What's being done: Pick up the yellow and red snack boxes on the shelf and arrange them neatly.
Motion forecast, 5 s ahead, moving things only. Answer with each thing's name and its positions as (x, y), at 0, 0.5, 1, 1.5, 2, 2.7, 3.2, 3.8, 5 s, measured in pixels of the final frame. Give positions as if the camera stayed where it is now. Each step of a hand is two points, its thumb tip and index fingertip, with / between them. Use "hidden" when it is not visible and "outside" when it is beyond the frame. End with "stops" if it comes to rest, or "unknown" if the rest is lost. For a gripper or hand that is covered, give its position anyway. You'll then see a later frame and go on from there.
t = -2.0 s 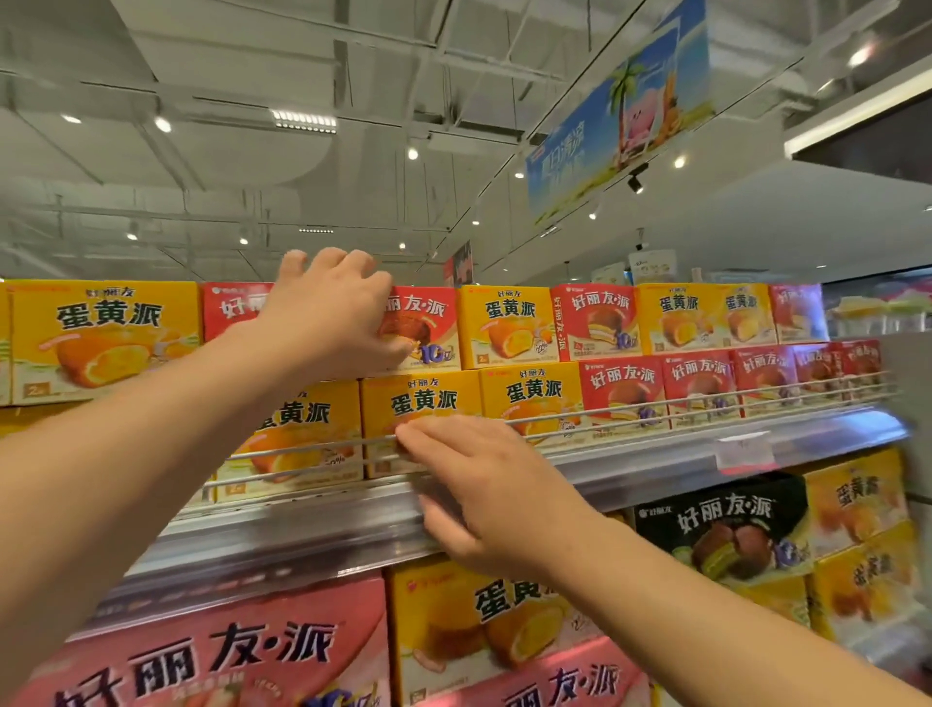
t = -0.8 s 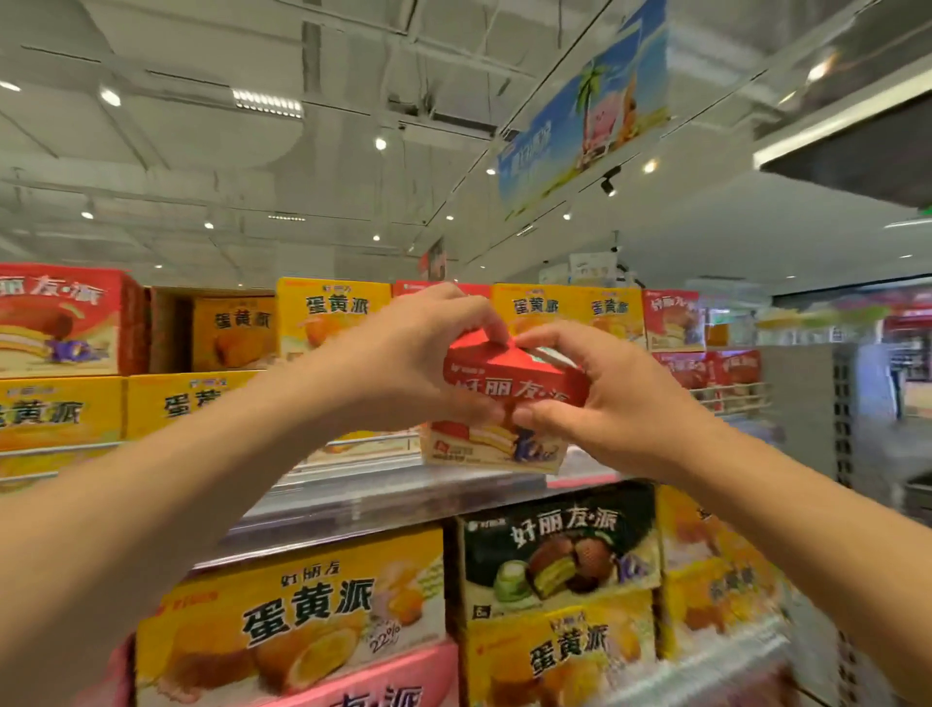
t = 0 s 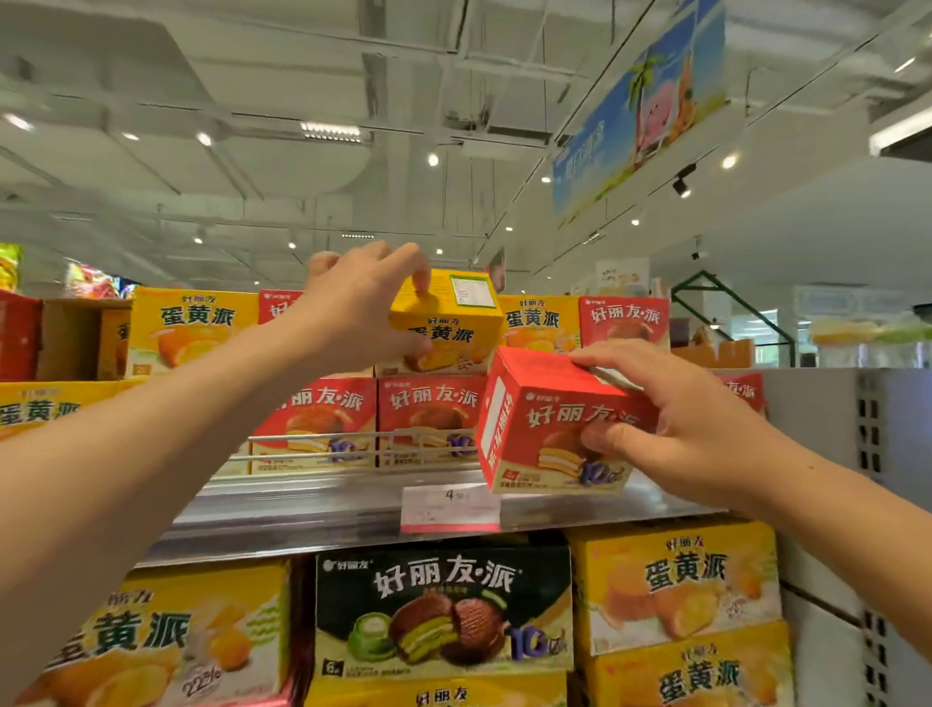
small red Choco Pie box: (561, 423) (472, 276) (432, 301) (434, 332) (437, 334) (421, 336) stops
small yellow custard pie box: (444, 321) (267, 304) (198, 351) (214, 365) (186, 374) (149, 394) (71, 406) outside (462, 420)
left hand: (434, 344)/(425, 288) (251, 321)/(270, 242) (162, 368)/(203, 292) (173, 379)/(217, 307) (142, 387)/(190, 311) (96, 405)/(150, 323) outside/(69, 336) outside (460, 431)/(465, 360)
right hand: (580, 429)/(567, 348) (487, 264)/(478, 207) (438, 288)/(436, 244) (426, 316)/(424, 297) (436, 325)/(437, 311) (313, 321)/(331, 295) (221, 298)/(252, 259) (196, 296)/(214, 281) (529, 332)/(528, 279)

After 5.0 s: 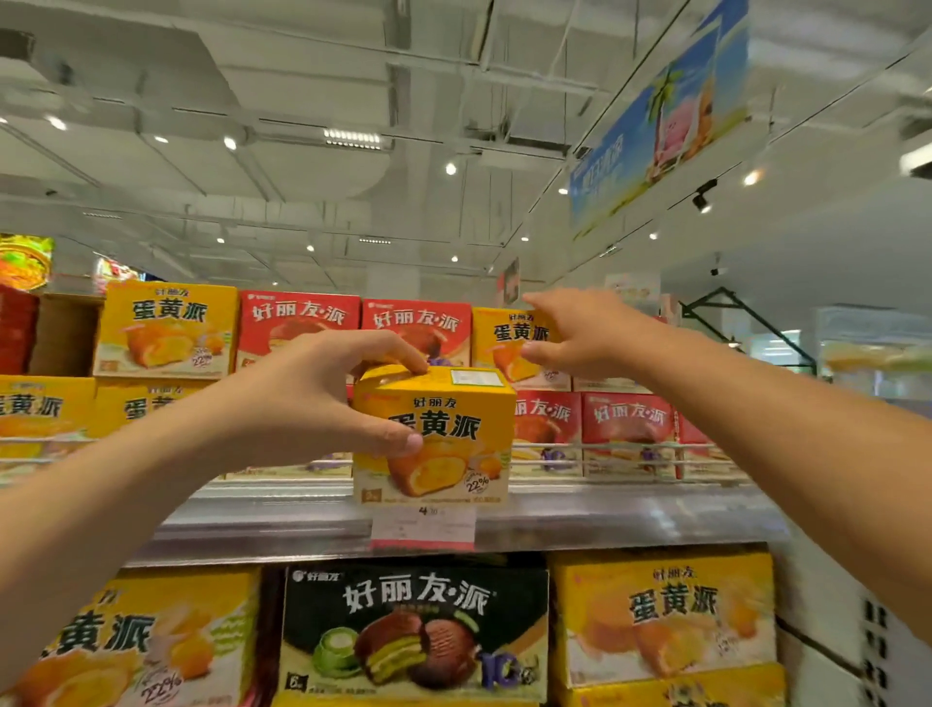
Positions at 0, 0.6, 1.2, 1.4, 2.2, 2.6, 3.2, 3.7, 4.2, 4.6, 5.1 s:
small red Choco Pie box: (12, 329) (12, 329) (12, 329) (12, 329) (12, 329) (12, 329) (12, 329) outside outside outside outside
small yellow custard pie box: (433, 434) (403, 435) outside outside outside outside outside outside outside outside outside
small yellow custard pie box: (520, 347) (526, 338) (206, 394) outside outside (42, 323) (64, 331) stops
left hand: (424, 446)/(438, 372) (386, 450)/(405, 371) outside outside outside outside outside outside outside outside outside
right hand: (517, 345)/(520, 291) (520, 343)/(520, 292) (198, 361)/(211, 312) outside outside/(10, 222) (32, 301)/(65, 280) (22, 299)/(43, 253) outside outside outside outside

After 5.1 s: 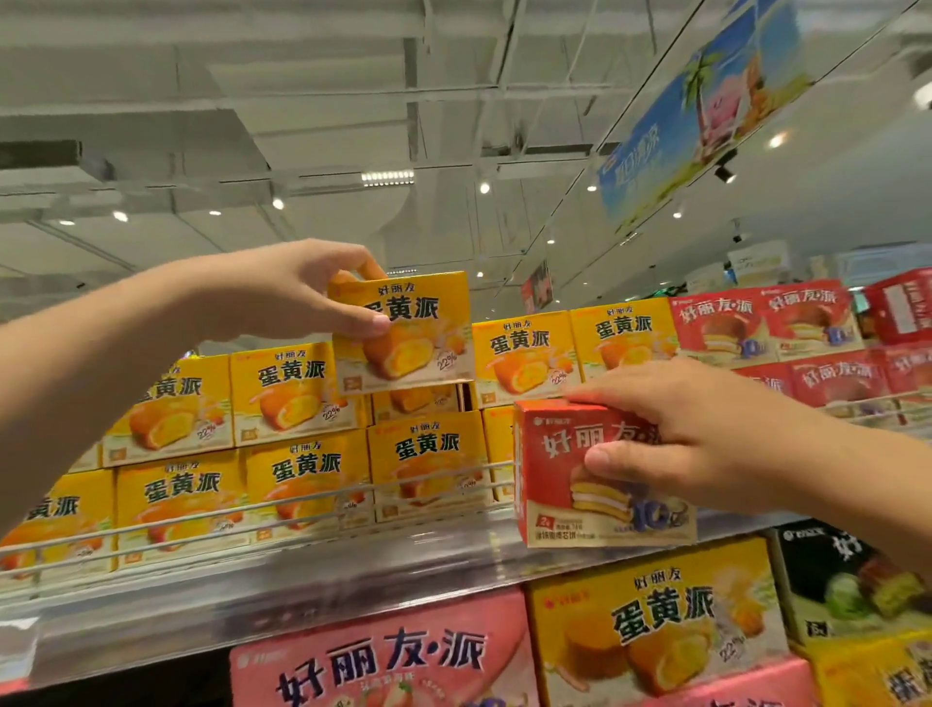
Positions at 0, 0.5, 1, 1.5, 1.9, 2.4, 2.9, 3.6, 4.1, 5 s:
small red Choco Pie box: (604, 474) (567, 470) (574, 506) (787, 551) outside outside outside (918, 249) (888, 306) (892, 309)
small yellow custard pie box: (403, 332) (413, 373) (426, 371) (402, 363) stops
left hand: (390, 328)/(390, 310) (402, 366)/(397, 350) (405, 368)/(393, 346) (782, 562)/(740, 431) outside outside (860, 330)/(787, 282) (862, 330)/(788, 284) (863, 331)/(785, 286) (931, 347)/(853, 264)
right hand: (593, 462)/(532, 395) (551, 450)/(511, 405) (540, 497)/(524, 414) (769, 545)/(703, 443) outside outside outside (918, 243)/(884, 213) (873, 292)/(850, 289) outside/(908, 277)

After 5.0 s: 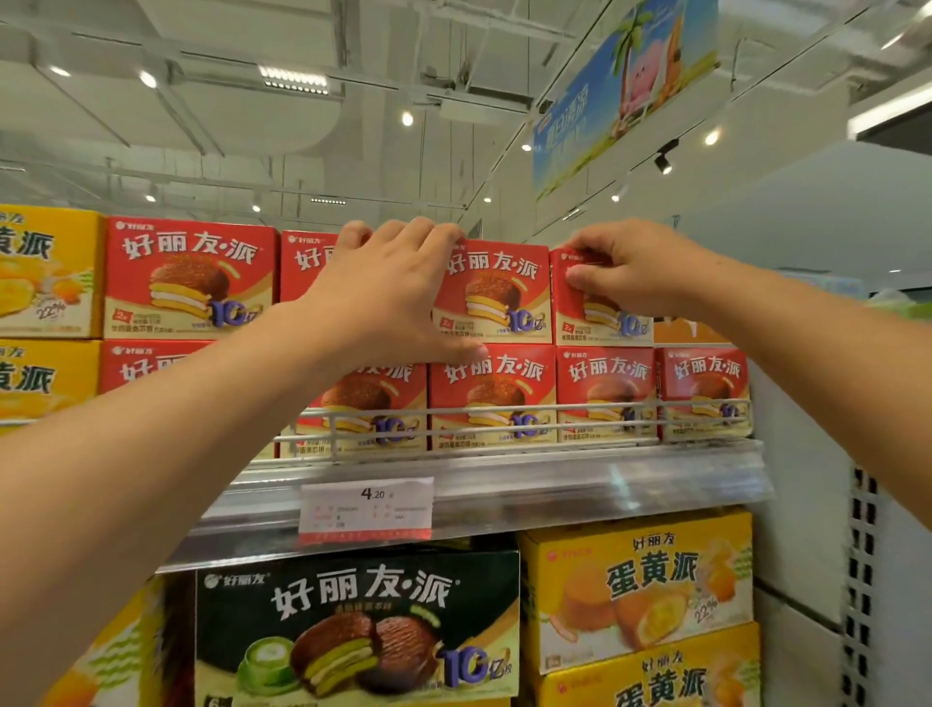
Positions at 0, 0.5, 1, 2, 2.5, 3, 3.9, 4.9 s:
large green matcha pie box: (358, 634) (358, 634) (358, 634) (402, 616) outside outside outside outside
large yellow custard pie box: (109, 663) (109, 663) (109, 663) (109, 663) (109, 663) (109, 663) (53, 618) (241, 632)
left hand: (490, 352)/(461, 227) (482, 428)/(458, 332) (414, 568)/(389, 477) (275, 701)/(237, 613) outside unknown
right hand: (560, 273)/(553, 263) (575, 356)/(563, 300) (513, 537)/(506, 455) outside/(489, 587) outside outside outside/(101, 600) (304, 630)/(329, 555)

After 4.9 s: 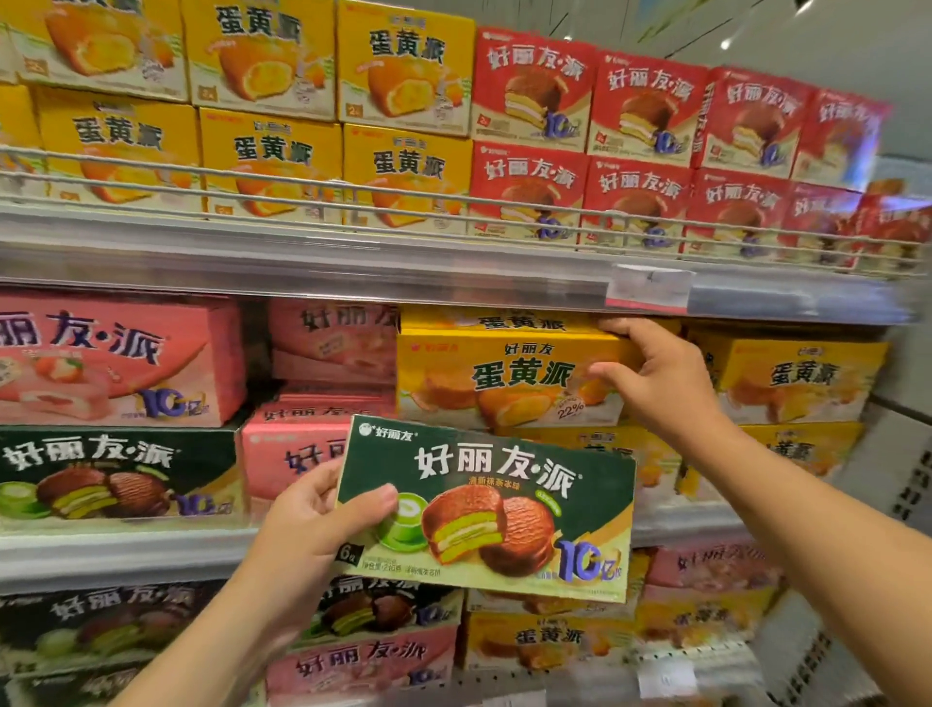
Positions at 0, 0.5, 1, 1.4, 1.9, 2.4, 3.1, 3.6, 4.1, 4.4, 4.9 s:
large green matcha pie box: (484, 509) (635, 509) (624, 526) (614, 516) (613, 531) (592, 553) (502, 587) (529, 561) (501, 578) (311, 659) outside
large yellow custard pie box: (510, 376) (585, 380) (603, 377) (601, 374) (615, 373) (603, 373) (612, 368) (603, 369) (567, 364) stops
left hand: (400, 505)/(389, 467) (562, 509)/(523, 479) (558, 533)/(508, 496) (547, 519)/(507, 492) (548, 539)/(505, 504) (523, 559)/(493, 531) (417, 616)/(398, 566) (458, 579)/(430, 540) (406, 614)/(372, 567) outside/(104, 664) outside
right hand: (589, 365)/(597, 325) (651, 370)/(654, 326) (616, 376)/(608, 315) (617, 369)/(611, 315) (649, 414)/(642, 388) (620, 449)/(610, 421) (527, 430)/(503, 425) (533, 434)/(504, 422) (543, 551)/(479, 493) (388, 619)/(347, 533) outside/(28, 588)

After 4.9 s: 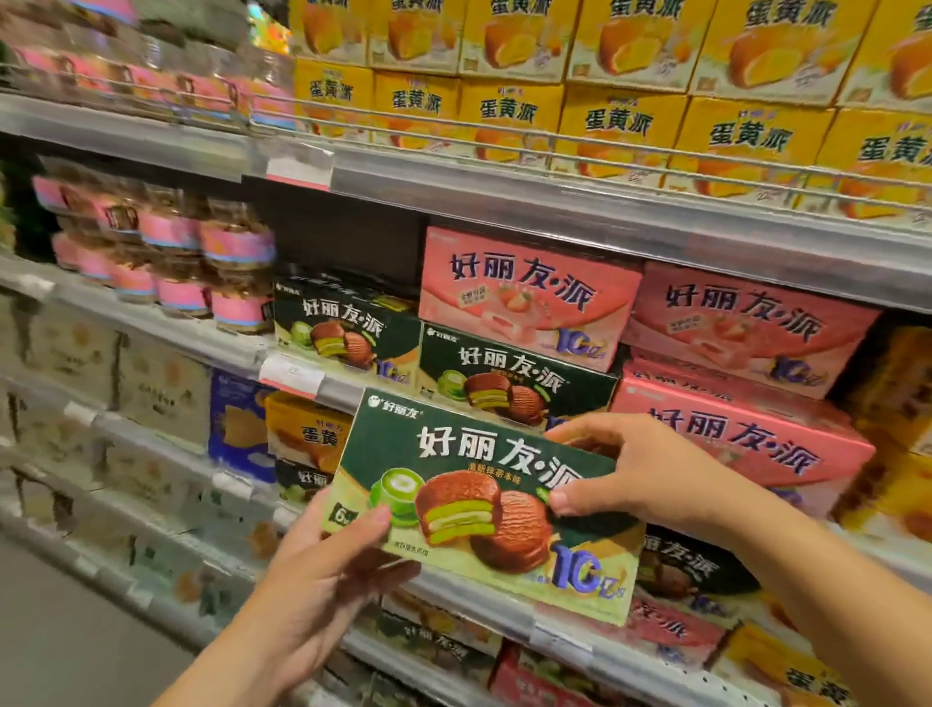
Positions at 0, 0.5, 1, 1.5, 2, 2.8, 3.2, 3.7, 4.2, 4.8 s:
large green matcha pie box: (485, 504) (495, 431) (487, 423) (587, 463) (659, 499) (652, 495) (632, 490) (489, 434) (503, 301) (519, 299)
large pink strawberry pie box: (527, 296) (524, 297) (552, 303) (726, 347) (760, 356) (765, 359) (781, 350) stops
left hand: (398, 528)/(389, 478) (412, 442)/(420, 414) (415, 425)/(424, 404) (504, 460)/(512, 424) (580, 503)/(568, 453) (563, 503)/(566, 462) (543, 499)/(545, 461) (431, 439)/(435, 399) (402, 374)/(406, 318) (407, 371)/(406, 317)
right hand: (551, 511)/(543, 449) (600, 311)/(621, 297) (606, 305)/(634, 298) (814, 357)/(829, 342) (858, 365)/(878, 331) (858, 366)/(892, 325) (846, 442)/(858, 390) (538, 451)/(552, 387) (554, 330)/(558, 261) (561, 295)/(564, 241)

